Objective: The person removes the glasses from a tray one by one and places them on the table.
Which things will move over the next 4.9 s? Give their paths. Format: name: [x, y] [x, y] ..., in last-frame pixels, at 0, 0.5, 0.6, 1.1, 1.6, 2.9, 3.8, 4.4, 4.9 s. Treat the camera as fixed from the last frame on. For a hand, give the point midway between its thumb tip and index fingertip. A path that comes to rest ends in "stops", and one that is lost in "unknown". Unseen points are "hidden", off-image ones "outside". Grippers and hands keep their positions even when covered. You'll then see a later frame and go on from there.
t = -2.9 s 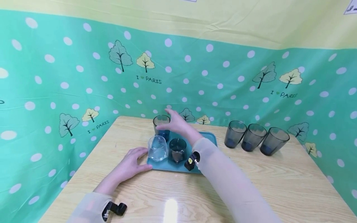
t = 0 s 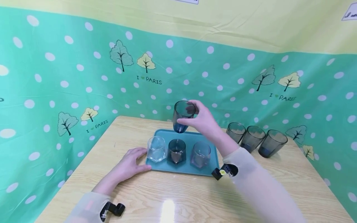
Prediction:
tall dark glass tumbler: [183, 116] [205, 118] [209, 119] [224, 121] [237, 124] [255, 130] [276, 136] [295, 142] [303, 146]
right hand: [181, 110] [205, 112] [209, 112] [225, 114] [238, 117] [256, 123] [278, 127] [301, 135] [309, 138]

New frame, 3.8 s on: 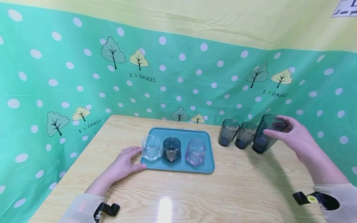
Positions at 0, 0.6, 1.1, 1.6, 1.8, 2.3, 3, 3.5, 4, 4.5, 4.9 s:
tall dark glass tumbler: [269, 132] [288, 138] [295, 141] [291, 142] [289, 142] stops
right hand: [271, 123] [293, 131] [300, 134] unknown

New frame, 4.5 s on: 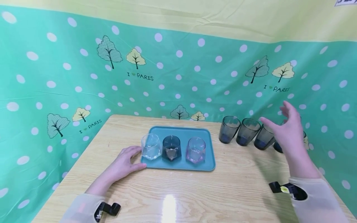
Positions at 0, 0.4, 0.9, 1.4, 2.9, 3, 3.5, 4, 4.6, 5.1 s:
right hand: [275, 108] [252, 108] [231, 113] [217, 121] [194, 145] stops

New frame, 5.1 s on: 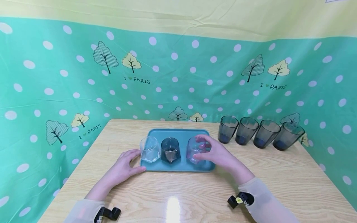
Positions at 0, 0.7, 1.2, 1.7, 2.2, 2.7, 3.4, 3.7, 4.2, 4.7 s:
pink faceted glass: [196, 151] [211, 146] [220, 146] [224, 147] [227, 149] [228, 149] stops
right hand: [192, 147] [210, 142] [217, 143] [223, 144] [225, 146] [227, 146] stops

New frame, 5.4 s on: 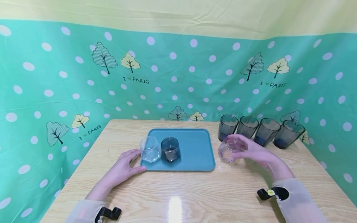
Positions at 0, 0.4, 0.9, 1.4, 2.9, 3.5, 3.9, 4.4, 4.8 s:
right hand: [229, 147] [231, 143] [229, 134] [209, 130] [169, 138] [167, 145] [166, 147] stops

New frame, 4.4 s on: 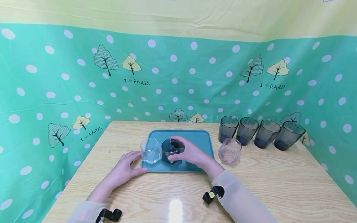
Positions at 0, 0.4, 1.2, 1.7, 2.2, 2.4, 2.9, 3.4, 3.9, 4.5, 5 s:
short dark faceted glass: [171, 152] [171, 152] [171, 152] [172, 150] [174, 147] [175, 146] [180, 144] [190, 140] [207, 134] [228, 130] [245, 129]
right hand: [166, 149] [166, 149] [166, 149] [168, 146] [170, 143] [172, 141] [177, 140] [188, 136] [206, 131] [228, 126] [244, 123]

